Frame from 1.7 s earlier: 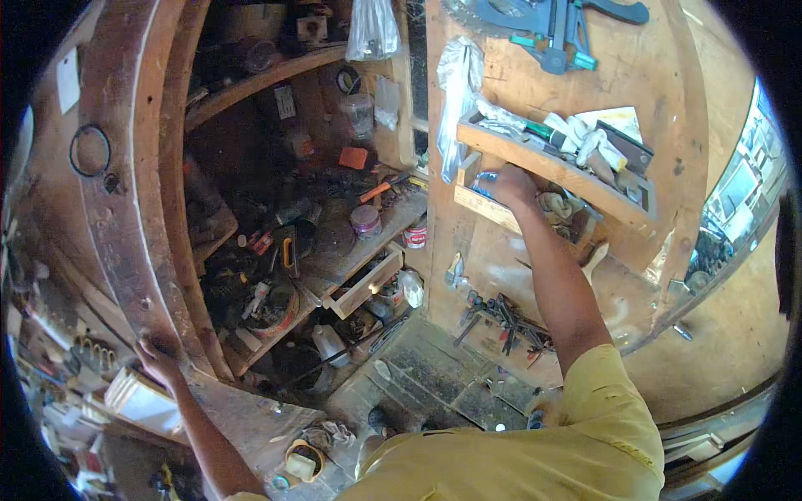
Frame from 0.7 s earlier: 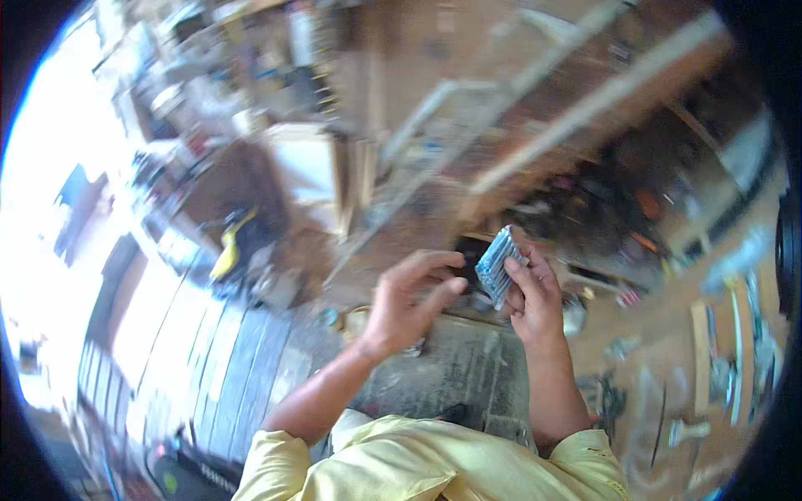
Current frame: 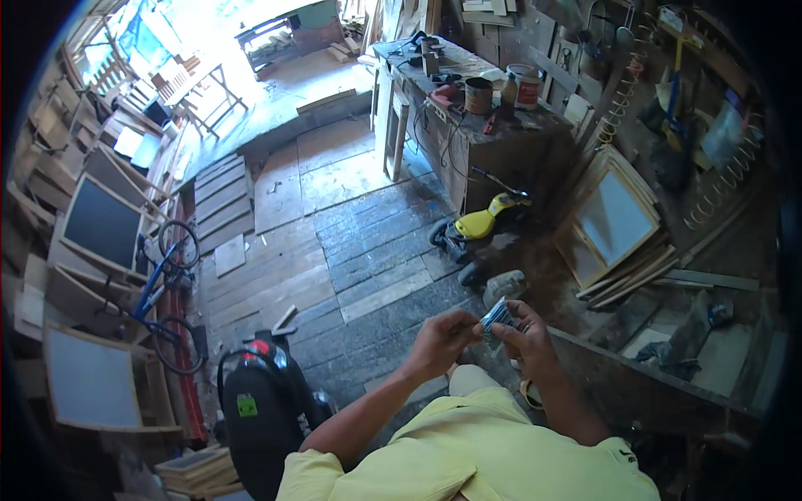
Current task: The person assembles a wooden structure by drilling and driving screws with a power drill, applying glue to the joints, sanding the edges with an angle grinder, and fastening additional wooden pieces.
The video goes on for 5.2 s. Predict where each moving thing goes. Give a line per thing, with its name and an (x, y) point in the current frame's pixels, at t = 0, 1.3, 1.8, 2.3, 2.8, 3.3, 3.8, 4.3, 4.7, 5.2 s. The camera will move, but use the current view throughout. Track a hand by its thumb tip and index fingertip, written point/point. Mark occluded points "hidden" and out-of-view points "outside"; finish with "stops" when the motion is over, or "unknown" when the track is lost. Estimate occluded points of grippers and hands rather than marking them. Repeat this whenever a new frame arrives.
blue drill bit set case: (496, 322) (421, 96) (460, 108) (469, 109) (461, 96) (461, 96) (461, 96) (461, 96) (461, 96) hidden
teal cordless drill: hidden (447, 82) (447, 82) (447, 82) (447, 82) (447, 82) (446, 82) (430, 65) (364, 95) (336, 105)
wooden folding chair frame: (392, 119) (392, 119) (392, 119) (392, 119) (392, 119) (392, 119) (387, 114) (386, 116) (370, 124) (365, 130)
thin metal drill bit: hidden hidden (413, 92) (391, 86) (411, 104) (419, 111) (406, 115) (394, 120) (384, 124) hidden
left hand: (480, 329)/(479, 329) (414, 93)/(417, 92) (408, 92)/(408, 95) (389, 91)/(393, 91) (409, 102)/(409, 106) (408, 112)/(413, 113) (399, 119)/(412, 116) (389, 128)/(402, 126) (365, 127)/(378, 127) (357, 128)/(367, 129)
right hand: (497, 327)/(500, 308) (423, 95)/(425, 100) (463, 107)/(465, 111) (476, 111)/(485, 115) (448, 105)/(455, 107) (431, 90)/(437, 91) (447, 85)/(454, 84) (426, 69)/(440, 65) (357, 94)/(364, 96) (330, 100)/(334, 104)

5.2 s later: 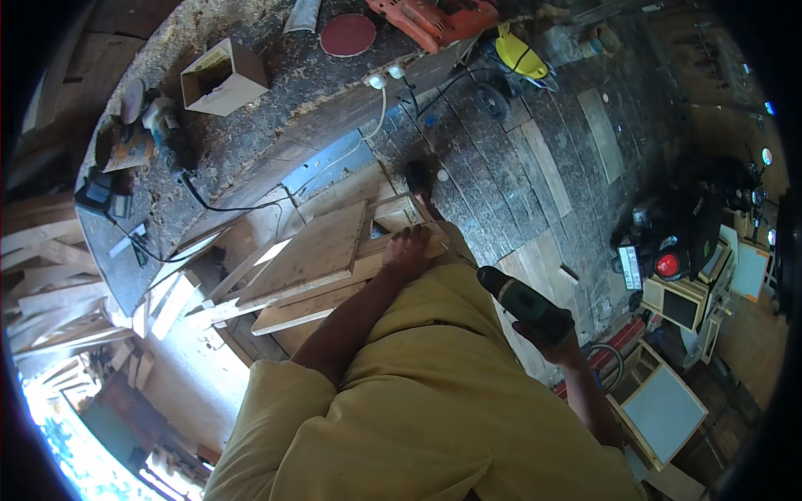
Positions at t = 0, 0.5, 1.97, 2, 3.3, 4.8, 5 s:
teal cordless drill: (526, 304) (515, 298) (506, 296) (506, 295) (497, 292) stops
right hand: (517, 329)/(521, 312) (505, 323)/(509, 307) (502, 316)/(514, 299) (502, 315)/(515, 298) (494, 313)/(511, 292) (494, 305)/(511, 286) (495, 304)/(510, 285)

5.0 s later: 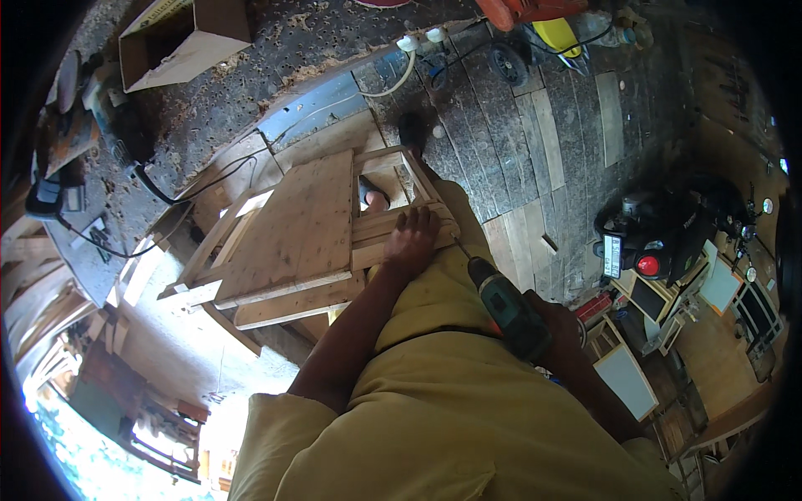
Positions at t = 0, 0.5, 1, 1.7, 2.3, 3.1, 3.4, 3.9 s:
right hand: (507, 332)/(524, 313) (506, 332)/(524, 313) (509, 324)/(523, 312) (506, 324)/(521, 312) (504, 322)/(519, 312) (511, 327)/(522, 310) (513, 317)/(524, 300) (511, 318)/(522, 303)

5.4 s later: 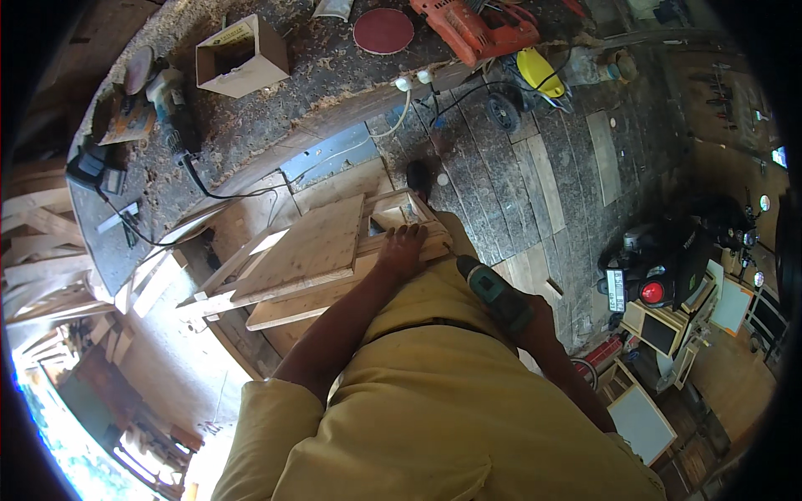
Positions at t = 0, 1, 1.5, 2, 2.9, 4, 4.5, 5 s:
teal cordless drill: (497, 296) (487, 298) (487, 294) (671, 169) (510, 293) (501, 298) (493, 299) (492, 298)
wooden folding chair frame: (311, 256) (311, 259) (310, 258) (300, 269) (312, 262) stops
left hand: (423, 266)/(423, 230) (426, 263)/(427, 236) (425, 263)/(425, 234) (378, 154)/(426, 149) (433, 270)/(427, 230) (429, 262)/(429, 234) stops
right hand: (490, 314)/(498, 300) (488, 327)/(504, 299) (498, 315)/(508, 287) (673, 159)/(621, 122) (494, 314)/(504, 303) (489, 318)/(502, 305) (490, 318)/(500, 297) (481, 314)/(496, 302)

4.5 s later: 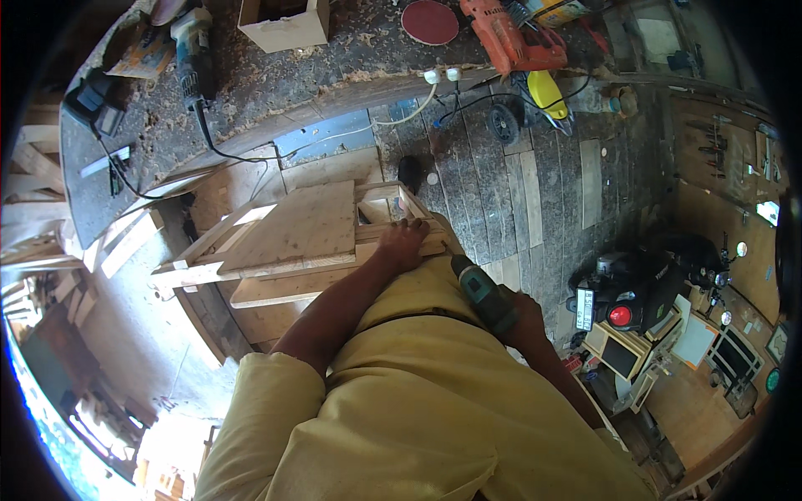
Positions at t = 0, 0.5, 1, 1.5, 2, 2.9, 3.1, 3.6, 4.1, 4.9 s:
teal cordless drill: (485, 297) (486, 296) (489, 292) (490, 290) (488, 292) (488, 284) (491, 284) stops
wooden folding chair frame: (301, 239) (301, 238) (301, 237) (302, 237) (296, 237) (286, 237) (283, 243) (279, 248) (280, 243) (280, 240)
left hand: (422, 255)/(425, 226) (421, 253)/(426, 225) (421, 254)/(424, 227) (420, 253)/(424, 225) (442, 254)/(445, 233) (442, 247)/(447, 239) stops

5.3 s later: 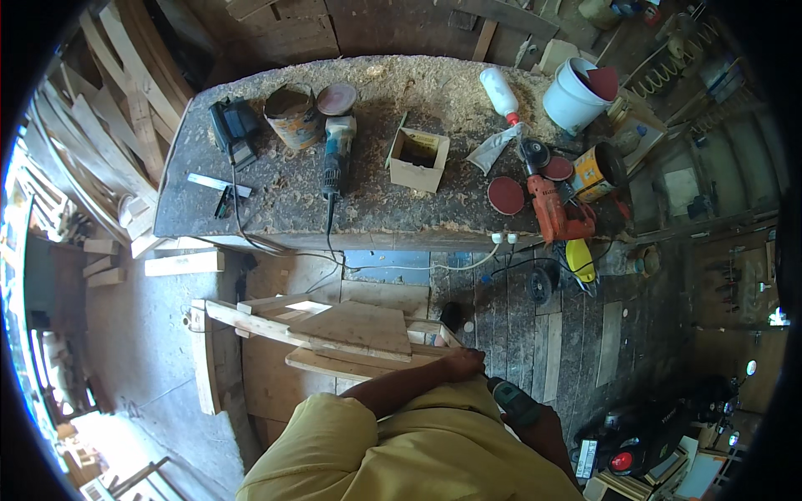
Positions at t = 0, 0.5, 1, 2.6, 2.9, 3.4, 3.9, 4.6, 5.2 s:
teal cordless drill: (515, 402) (515, 401) (516, 403) (462, 189) (451, 183) (484, 189) (484, 189) hidden hidden
wooden folding chair frame: (341, 332) (341, 333) (341, 332) (351, 315) (321, 295) (383, 283) (410, 297) hidden hidden
left hand: (476, 375)/(478, 374) (476, 375)/(477, 373) (476, 374)/(478, 372) (366, 339)/(386, 306) (377, 295)/(389, 268) (387, 283)/(389, 237) (432, 320)/(412, 302) (647, 292)/(640, 285) (690, 269)/(683, 263)
right hand: (503, 418)/(520, 415) (502, 419)/(519, 417) (504, 418)/(521, 418) (482, 206)/(476, 170) (471, 188)/(464, 162) (532, 386)/(543, 381) (516, 462)/(514, 463) (619, 416)/(618, 417) (710, 327)/(707, 330)

